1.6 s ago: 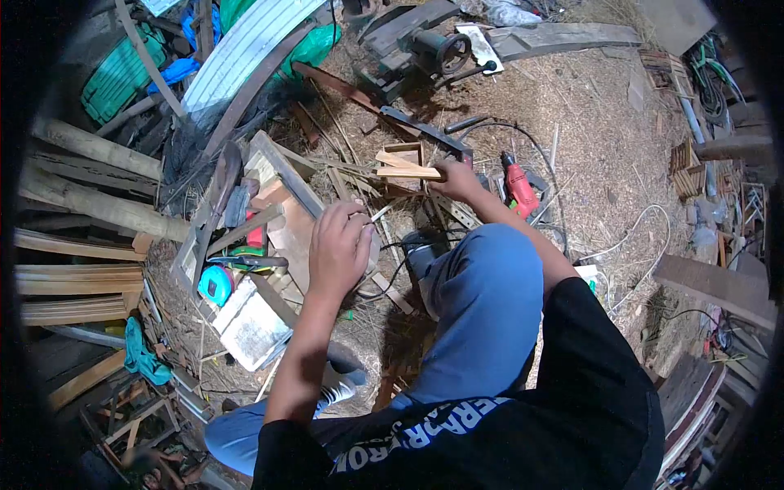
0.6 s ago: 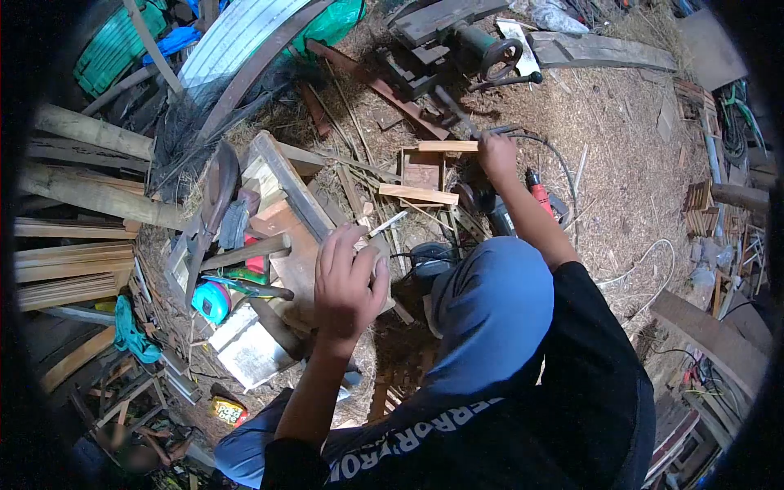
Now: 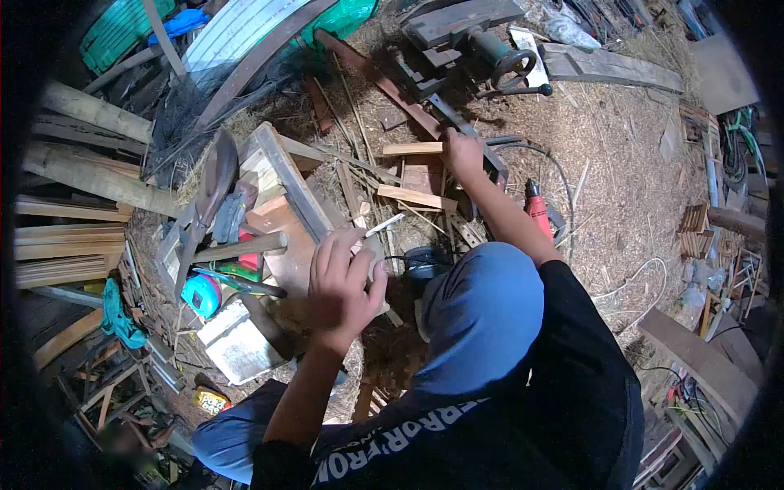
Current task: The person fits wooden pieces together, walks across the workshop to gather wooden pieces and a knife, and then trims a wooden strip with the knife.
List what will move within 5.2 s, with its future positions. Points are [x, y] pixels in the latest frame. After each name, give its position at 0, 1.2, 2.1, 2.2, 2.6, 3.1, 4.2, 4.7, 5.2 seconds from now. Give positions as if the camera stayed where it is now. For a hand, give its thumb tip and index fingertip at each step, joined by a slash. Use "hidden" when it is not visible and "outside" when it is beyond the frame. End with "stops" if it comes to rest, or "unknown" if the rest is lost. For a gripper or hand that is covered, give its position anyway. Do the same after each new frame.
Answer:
long wooden strip: [380, 82] [418, 187] [163, 457] [164, 449] [178, 449] [183, 448] [190, 443] stops
short wooden piece: [414, 148] [502, 99] [170, 316] [174, 299] [208, 328] [237, 348] stops
left hand: [375, 268]/[370, 257] [351, 280]/[345, 268] [197, 397]/[176, 383] [198, 389]/[178, 375] [230, 366]/[216, 352] [228, 370]/[199, 356] [227, 369]/[212, 361] [230, 367]/[216, 359] [230, 365]/[215, 355]
right hand: [450, 148]/[450, 138] [514, 160]/[510, 181] [231, 356]/[235, 326] [234, 338]/[231, 311] [249, 343]/[239, 326] [276, 341]/[252, 322] [282, 325]/[275, 299] [277, 332]/[264, 312] [276, 337]/[261, 316]

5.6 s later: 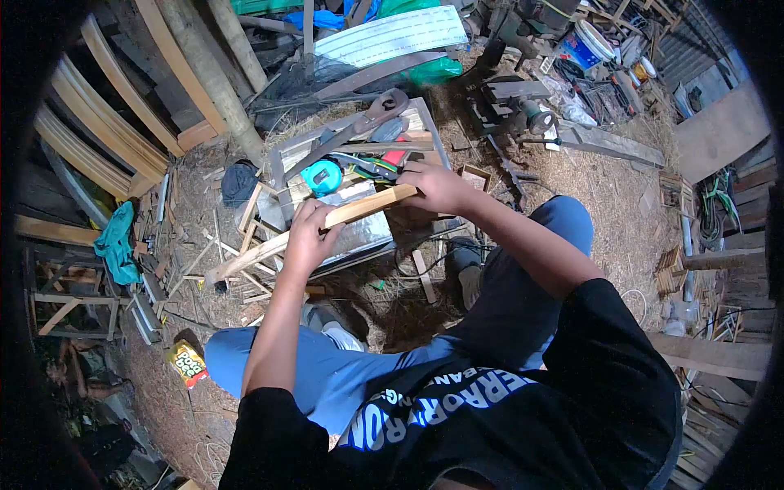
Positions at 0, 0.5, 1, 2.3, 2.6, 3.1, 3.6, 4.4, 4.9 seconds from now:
long wooden strip: [304, 233] [303, 234] [310, 226] [320, 208] [331, 205] [334, 204] [345, 198] [310, 193] [296, 237]
short wooden piece: [370, 205] [371, 205] [387, 130] [380, 180] stops
left hand: [339, 226]/[334, 211] [339, 226]/[333, 209] [334, 218]/[320, 191] [329, 208]/[326, 195] [330, 215]/[329, 203] [332, 229]/[320, 215] [336, 224]/[325, 216] [307, 200]/[302, 208] [308, 217]/[307, 225]
right hand: [405, 204]/[405, 188] [401, 206]/[399, 191] [421, 147]/[426, 150] [387, 162]/[391, 162] [374, 175]/[379, 164] [363, 202]/[364, 177] [371, 196]/[365, 168] [402, 152]/[408, 140] [395, 153]/[406, 146]

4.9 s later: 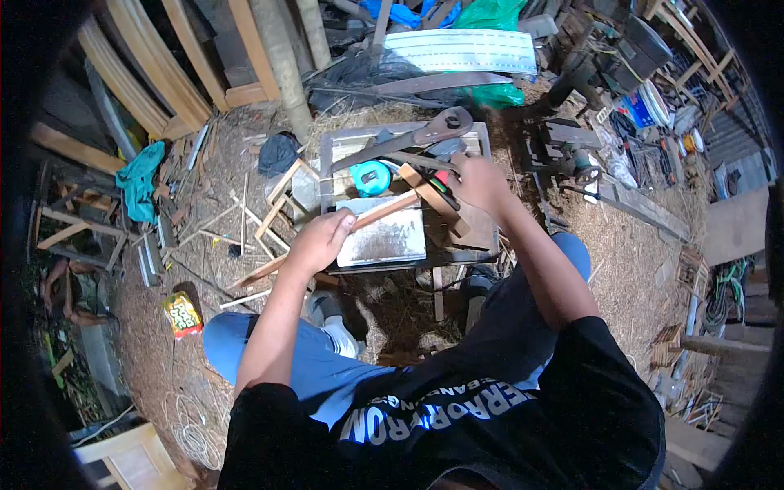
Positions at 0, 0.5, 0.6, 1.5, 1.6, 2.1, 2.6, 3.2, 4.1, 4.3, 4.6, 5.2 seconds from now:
long wooden strip: [333, 233] [329, 237] [330, 236] [333, 225] [333, 227] [331, 243] [321, 253] [317, 253] [319, 253] [324, 253] [327, 255] [357, 220]
flat metal file: [424, 160] [426, 162] [426, 161] [432, 167] [433, 159] [464, 194] [465, 230] [450, 236] [439, 240] [440, 242] [440, 243] [464, 208]
left hand: [351, 218]/[347, 224] [348, 234]/[333, 224] [344, 231]/[333, 223] [343, 227]/[336, 221] [347, 227]/[339, 220] [365, 229]/[354, 223] [374, 231]/[364, 224] [374, 232]/[369, 222] [376, 236]/[383, 223] [376, 235]/[382, 222] [377, 234]/[384, 222] [366, 226]/[355, 223]
right hand: [450, 176]/[461, 171] [446, 177]/[461, 172] [448, 177]/[461, 173] [470, 184]/[484, 194] [471, 186]/[477, 183] [463, 250]/[461, 240] [453, 274]/[451, 267] [455, 270]/[456, 278] [445, 277]/[452, 281] [443, 278]/[452, 278] [442, 280]/[451, 279] [476, 245]/[482, 238]

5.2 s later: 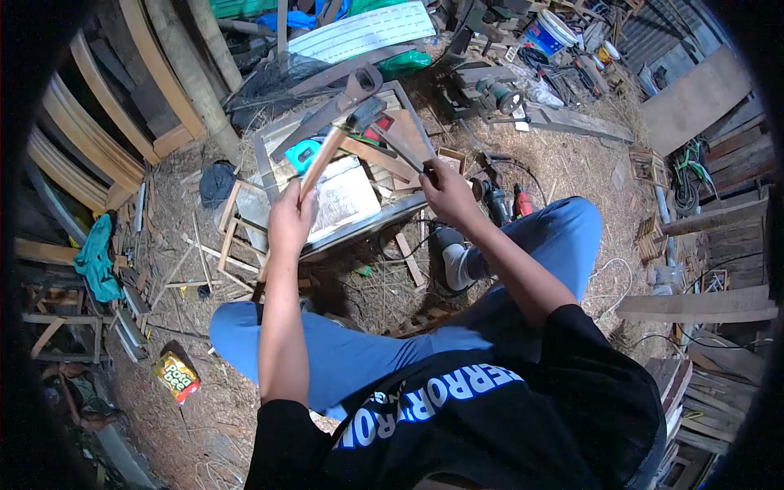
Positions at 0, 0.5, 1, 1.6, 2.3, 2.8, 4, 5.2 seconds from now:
long wooden strip: [304, 190] [281, 184] [272, 178] [283, 177] [275, 181] [275, 182] [274, 172] [290, 169]
flat metal file: [399, 149] [372, 152] [385, 157] [386, 168] stops
knife with dark handle: [370, 142] [370, 142] [370, 142] [370, 142] [374, 144] [354, 115] [352, 153] [362, 153]
left hand: [314, 192]/[302, 194] [275, 191]/[276, 193] [271, 189]/[270, 190] [287, 185]/[278, 181] [273, 185]/[270, 184] [282, 185]/[269, 182] [282, 179]/[266, 166] [294, 185]/[281, 174]
right hand: [423, 176]/[426, 170] [398, 169]/[395, 158] [417, 168]/[415, 156] [417, 149]/[418, 141] [384, 148]/[389, 145] [390, 138]/[389, 141] [379, 177]/[383, 175] [386, 174]/[389, 178]

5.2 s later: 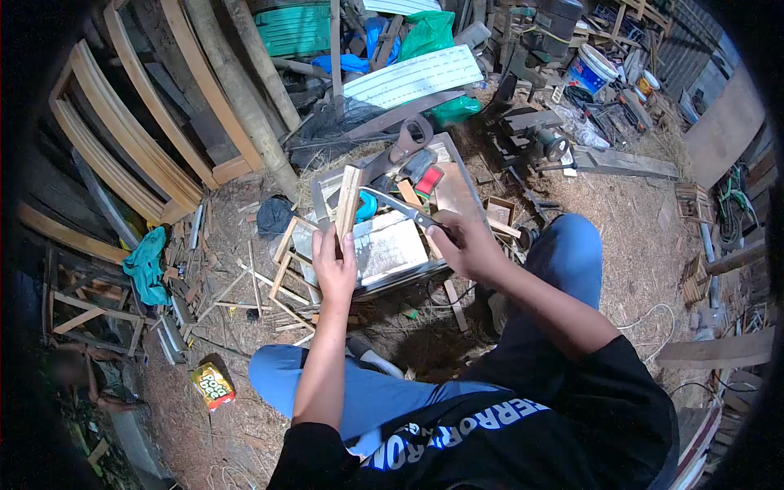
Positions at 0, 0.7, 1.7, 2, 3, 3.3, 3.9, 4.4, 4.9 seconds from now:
long wooden strip: [344, 220] [342, 222] [315, 211] [307, 217] [296, 242] [305, 255] [338, 260] [335, 269] [395, 261]
knife with dark handle: [410, 212] [411, 209] [427, 188] [422, 197] hidden hidden hidden hidden hidden
left hand: [347, 235]/[336, 225] [345, 231]/[334, 221] [319, 217]/[308, 210] [305, 217]/[311, 218] [311, 246]/[287, 238] [317, 265]/[295, 247] [348, 278]/[332, 252] [350, 274]/[334, 254] [392, 290]/[384, 272]
right hand: [431, 233]/[434, 236] [430, 224]/[438, 231] [446, 202]/[451, 198] [438, 198]/[440, 191] [405, 201]/[415, 192] [378, 203]/[380, 198] [355, 259]/[341, 226] [337, 247]/[327, 213] [390, 157]/[386, 134]

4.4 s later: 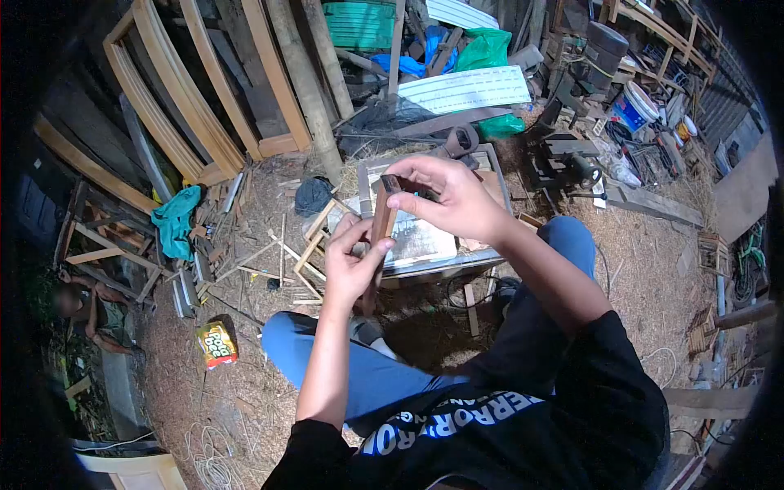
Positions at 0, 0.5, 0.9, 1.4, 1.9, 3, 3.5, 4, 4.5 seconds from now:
long wooden strip: [381, 233] [435, 234] [436, 234] [436, 247] [437, 253] [412, 233] [379, 188] [375, 224] [346, 202]
left hand: [391, 243]/[380, 223] [425, 265]/[421, 247] [433, 256]/[428, 244] [442, 269]/[437, 254] [441, 274]/[437, 260] [407, 230]/[411, 222] [370, 191]/[377, 187] [389, 215]/[386, 211] [360, 202]/[350, 195]
right hand: [392, 208]/[388, 180] [451, 141]/[448, 125] [442, 211]/[443, 189] [436, 228]/[436, 212] [439, 249]/[435, 230] [492, 172]/[486, 171] [491, 208]/[492, 206] [472, 203]/[471, 201] [460, 195]/[460, 194]

